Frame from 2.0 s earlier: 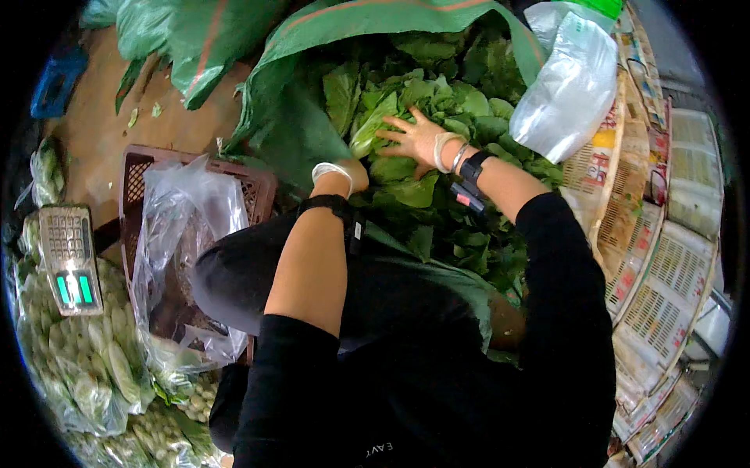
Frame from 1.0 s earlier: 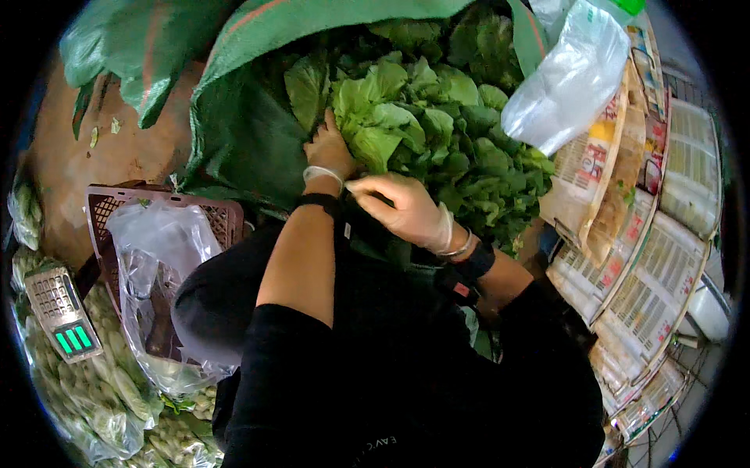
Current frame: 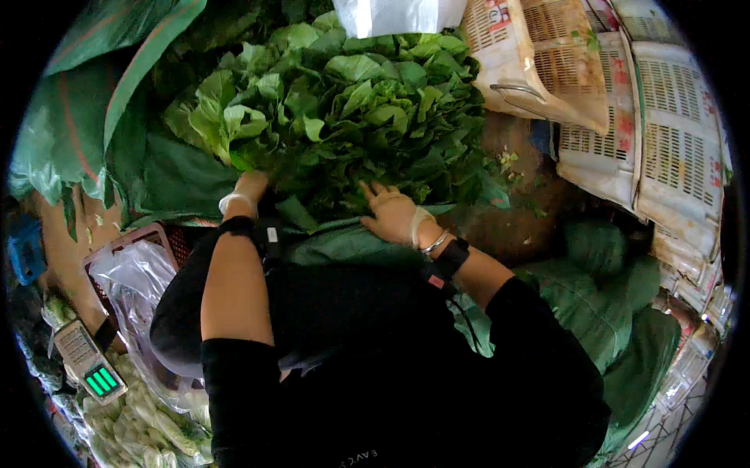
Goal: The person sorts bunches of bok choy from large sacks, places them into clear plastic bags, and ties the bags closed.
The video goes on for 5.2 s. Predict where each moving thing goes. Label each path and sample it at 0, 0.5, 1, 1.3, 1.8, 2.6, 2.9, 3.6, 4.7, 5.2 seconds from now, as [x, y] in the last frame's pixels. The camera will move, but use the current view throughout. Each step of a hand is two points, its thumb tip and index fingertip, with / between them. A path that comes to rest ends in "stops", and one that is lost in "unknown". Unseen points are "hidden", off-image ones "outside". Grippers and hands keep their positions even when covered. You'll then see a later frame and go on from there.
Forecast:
green woven sack with orange stripe: [287, 129] [287, 129] [300, 122] [296, 118] [290, 105] [256, 23] [248, 37] [276, 94] [255, 84] [271, 95]
left hand: [264, 181]/[267, 173] [275, 166]/[276, 182] [232, 194]/[229, 194] [239, 217]/[228, 214] [232, 202]/[228, 194] unknown
right hand: [364, 220]/[367, 183] [413, 179]/[410, 172] [495, 180]/[491, 178] [475, 194]/[466, 194] [478, 154]/[463, 155] unknown

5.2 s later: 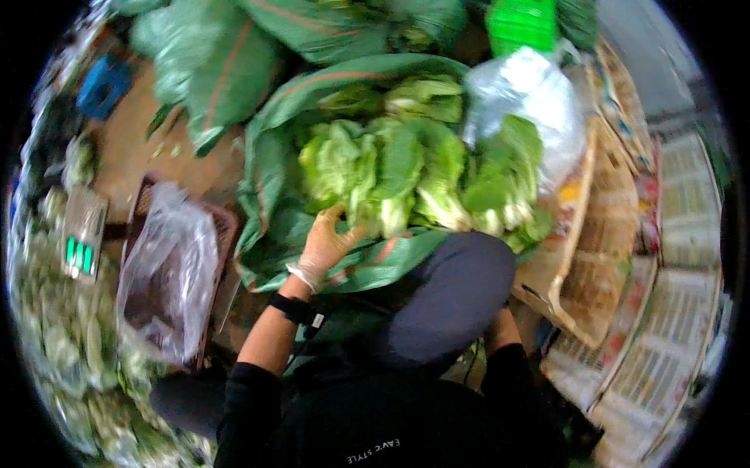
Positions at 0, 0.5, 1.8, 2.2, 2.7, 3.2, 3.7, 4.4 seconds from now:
loose bok choy leaf: hidden hidden hidden hidden hidden [316, 162] [312, 162] [664, 236]
left hand: [358, 233]/[337, 205] [383, 216]/[365, 169] [334, 188]/[349, 174] [349, 195]/[340, 195] [332, 186]/[327, 187] [353, 196]/[347, 186] [308, 192]/[302, 187] [523, 136]/[524, 95]
right hand: [467, 268]/[465, 270] [527, 252]/[525, 251] [368, 208]/[326, 168] [375, 202]/[354, 174] [389, 186]/[371, 164] [407, 171]/[394, 172] [378, 181]/[358, 179] [372, 163]/[370, 156]

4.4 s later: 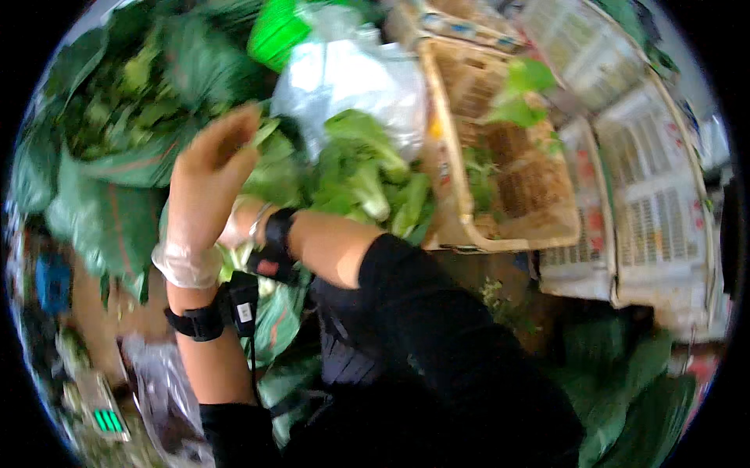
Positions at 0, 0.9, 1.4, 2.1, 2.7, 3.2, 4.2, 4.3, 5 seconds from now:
bunch of bok choy: hidden hidden [230, 263] [256, 238] [236, 259] [236, 258] [231, 265] [226, 272] [193, 418]
loose bok choy leaf: hidden [224, 266] [376, 70] hidden hidden hidden hidden hidden hidden
left hand: [253, 157]/[242, 120] [197, 325]/[192, 295] [168, 322]/[173, 304] [273, 265]/[246, 266] [239, 273]/[248, 262] [238, 280]/[254, 265] [242, 298]/[251, 285] [241, 304]/[247, 290] [197, 434]/[187, 422]
right hand: [225, 243]/[224, 238] [204, 269]/[217, 271] [418, 84]/[392, 87] [300, 247]/[311, 228] [255, 217]/[261, 213] [251, 264]/[259, 268] [257, 297]/[257, 286] [253, 298]/[254, 289] [200, 434]/[209, 441]

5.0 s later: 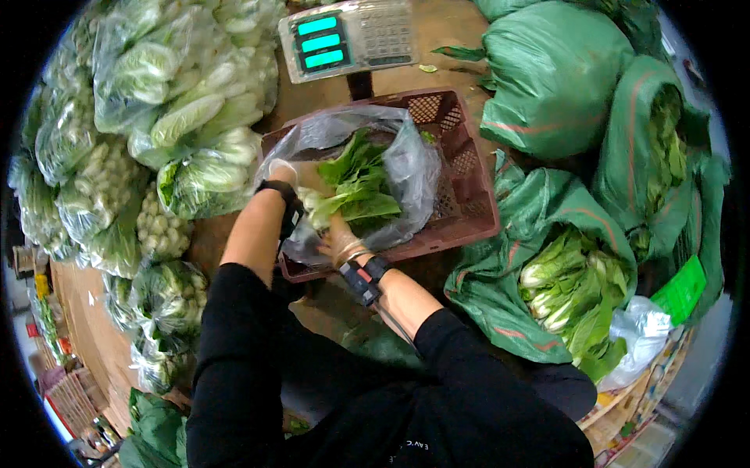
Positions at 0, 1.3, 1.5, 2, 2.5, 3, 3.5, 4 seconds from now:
clear plastic bag: [357, 178] [397, 183] [404, 178] [454, 208] stops
bunch of bok choy: [349, 187] [349, 182] [359, 189] [338, 177] stops
left hand: [328, 195]/[332, 170] [326, 210]/[333, 166] [359, 213]/[351, 186] [522, 267]/[521, 254] [530, 333]/[523, 328] [541, 321]/[538, 317] [571, 368]/[579, 359] [611, 347]/[609, 330]
right hand: [331, 201]/[315, 208] [480, 194]/[481, 186] [521, 251]/[522, 246] [560, 325]/[557, 326] [573, 369]/[597, 367] [567, 379]/[587, 377] [582, 362]/[592, 356] [589, 386]/[588, 391]

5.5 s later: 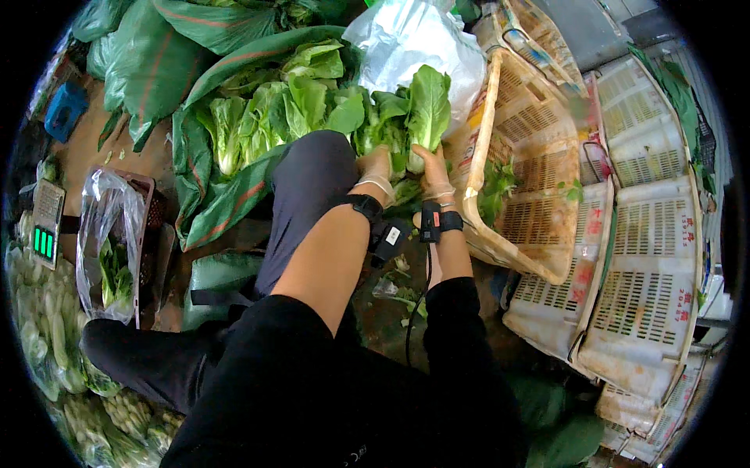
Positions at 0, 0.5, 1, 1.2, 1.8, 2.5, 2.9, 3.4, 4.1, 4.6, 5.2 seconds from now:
clear plastic bag: [109, 246] [109, 246] [109, 246] [109, 246] [109, 246] [56, 237] [69, 246] [100, 249] [100, 186] stops
bunch of bok choy: [408, 123] [463, 76] [71, 208] [100, 272] [118, 243] [120, 231] [116, 236] stops
left hand: [383, 145]/[374, 158] [429, 123]/[407, 100] [122, 223]/[122, 202] [118, 261]/[121, 242] [143, 218]/[141, 210] [133, 244]/[110, 234] [134, 251]/[115, 239] [79, 282]/[87, 286] [146, 174]/[160, 169] [249, 133]/[257, 139] [291, 132]/[289, 147]
right hand: [414, 145]/[422, 136] [480, 135]/[469, 121] [105, 202]/[81, 143] [119, 241]/[113, 234] [127, 220]/[119, 220] [75, 164]/[67, 127] [80, 160]/[77, 157] [97, 159]/[94, 156] [396, 214]/[404, 204] [372, 160]/[373, 158] [391, 217]/[399, 220]

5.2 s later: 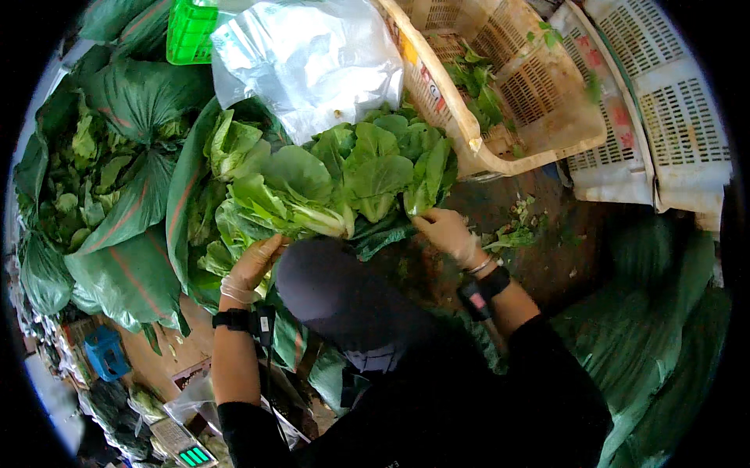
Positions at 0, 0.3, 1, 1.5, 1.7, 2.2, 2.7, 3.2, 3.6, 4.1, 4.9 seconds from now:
bunch of bok choy: [334, 187] [334, 187] [321, 174] [319, 175] [317, 176] [273, 161] [243, 175] [263, 183] [136, 157] [217, 453] [247, 424]
left hand: [276, 237]/[287, 241] [276, 221]/[289, 242] [318, 211]/[294, 213] [300, 210]/[289, 238] [297, 207]/[301, 222] [263, 198]/[281, 204] [252, 203]/[277, 206] [274, 222]/[282, 243] [170, 225]/[177, 213] outside/[213, 440] [269, 434]/[250, 429]
right hand: [421, 217]/[429, 210] [407, 204]/[426, 189] [370, 212]/[387, 181] [352, 185]/[351, 191] [348, 185]/[343, 192] [315, 159]/[308, 174] [271, 180]/[272, 167] [294, 200]/[298, 174] [259, 174]/[235, 147] [264, 441]/[247, 430] [271, 419]/[274, 413]

